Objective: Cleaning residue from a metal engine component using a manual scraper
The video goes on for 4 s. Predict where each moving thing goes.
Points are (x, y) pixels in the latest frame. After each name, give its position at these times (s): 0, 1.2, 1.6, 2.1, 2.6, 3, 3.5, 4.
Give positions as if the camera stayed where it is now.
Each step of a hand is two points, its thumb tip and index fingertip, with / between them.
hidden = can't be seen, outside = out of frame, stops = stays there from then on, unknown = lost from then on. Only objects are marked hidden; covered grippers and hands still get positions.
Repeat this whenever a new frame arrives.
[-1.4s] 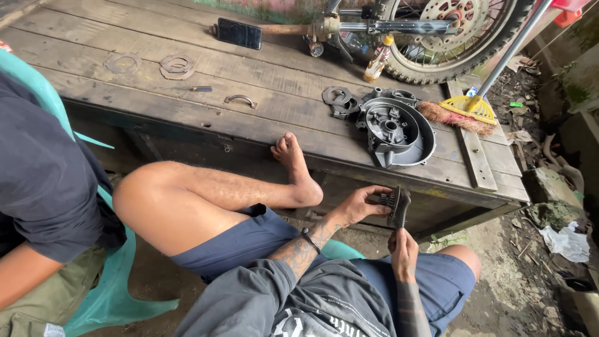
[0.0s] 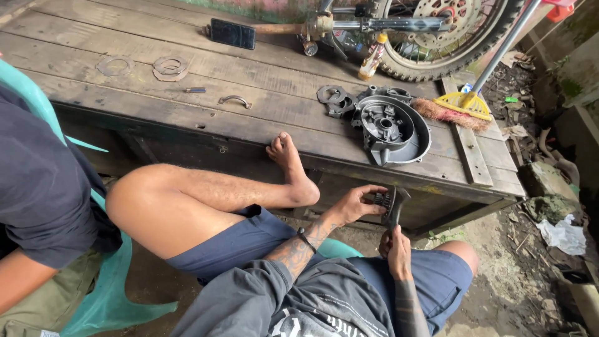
scraping brush with red handle: (394, 216) (394, 219) (396, 221) (398, 220) (395, 224) (392, 215) (395, 217) (420, 225)
right hand: (399, 227)/(387, 247) (401, 228)/(389, 246) (400, 227)/(388, 246) (402, 225)/(390, 243) (399, 228)/(389, 248) (399, 225)/(389, 247) (400, 226)/(390, 247) (422, 235)/(401, 245)

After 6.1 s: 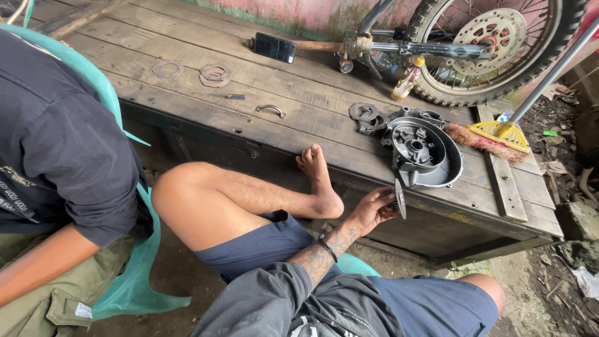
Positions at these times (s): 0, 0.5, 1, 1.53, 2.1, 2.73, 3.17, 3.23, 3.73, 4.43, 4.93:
round metal clutch hub: (399, 199) (405, 205) (405, 203) (412, 218) (411, 221) (411, 221) (407, 210) (406, 209) (404, 209) (416, 223) (447, 232)
scraping brush with red handle: hidden hidden hidden (418, 241) (419, 242) (418, 241) (526, 271) (556, 283) outside (422, 246) (509, 261)
left hand: (395, 195)/(395, 189) (402, 201)/(401, 192) (399, 202)/(401, 191) (409, 229)/(417, 210) (409, 232)/(417, 215) (410, 231)/(416, 215) (406, 219)/(409, 203) (405, 216)/(407, 200) (403, 209)/(403, 195) (412, 230)/(420, 213) (443, 232)/(447, 222)

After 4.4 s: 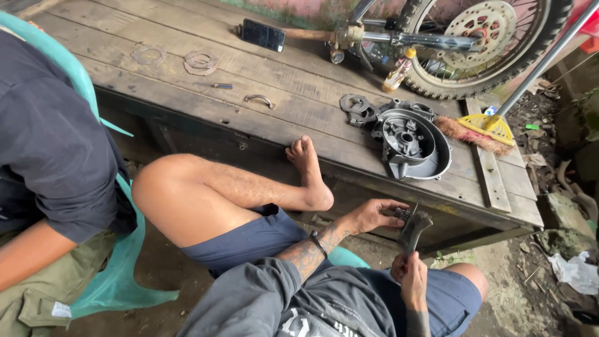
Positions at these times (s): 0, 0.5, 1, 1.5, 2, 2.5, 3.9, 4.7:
round metal clutch hub: (406, 217) (436, 227) (414, 227) (412, 228) (397, 230) (396, 231) (404, 231) (407, 235)
scraping brush with red handle: (412, 240) (496, 254) (462, 260) (417, 252) (415, 242) (411, 238) (415, 242) (417, 244)
left hand: (402, 224)/(410, 207) (433, 226)/(437, 216) (399, 215)/(410, 221) (412, 210)/(411, 226) (399, 215)/(406, 227) (398, 215)/(406, 220) (403, 230)/(412, 223) (404, 233)/(413, 225)
right hand: (418, 247)/(403, 266) (483, 262)/(456, 252) (471, 268)/(446, 271) (425, 256)/(419, 263) (415, 250)/(415, 270) (417, 250)/(416, 271) (422, 250)/(412, 269) (423, 251)/(412, 271)

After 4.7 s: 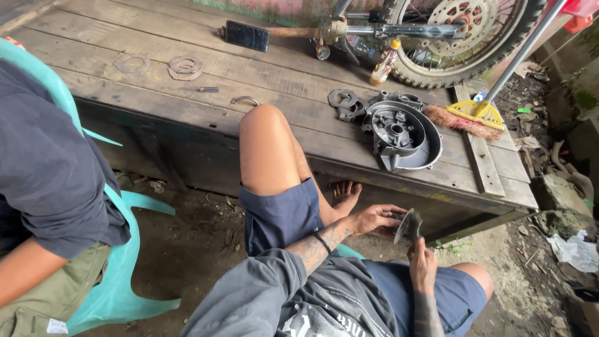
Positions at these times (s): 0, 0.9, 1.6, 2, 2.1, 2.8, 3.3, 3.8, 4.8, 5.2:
scraping brush with red handle: (414, 232) (413, 235) (411, 232) (408, 237) (412, 235) (410, 238) (414, 232) (412, 231) (403, 243) (412, 234)

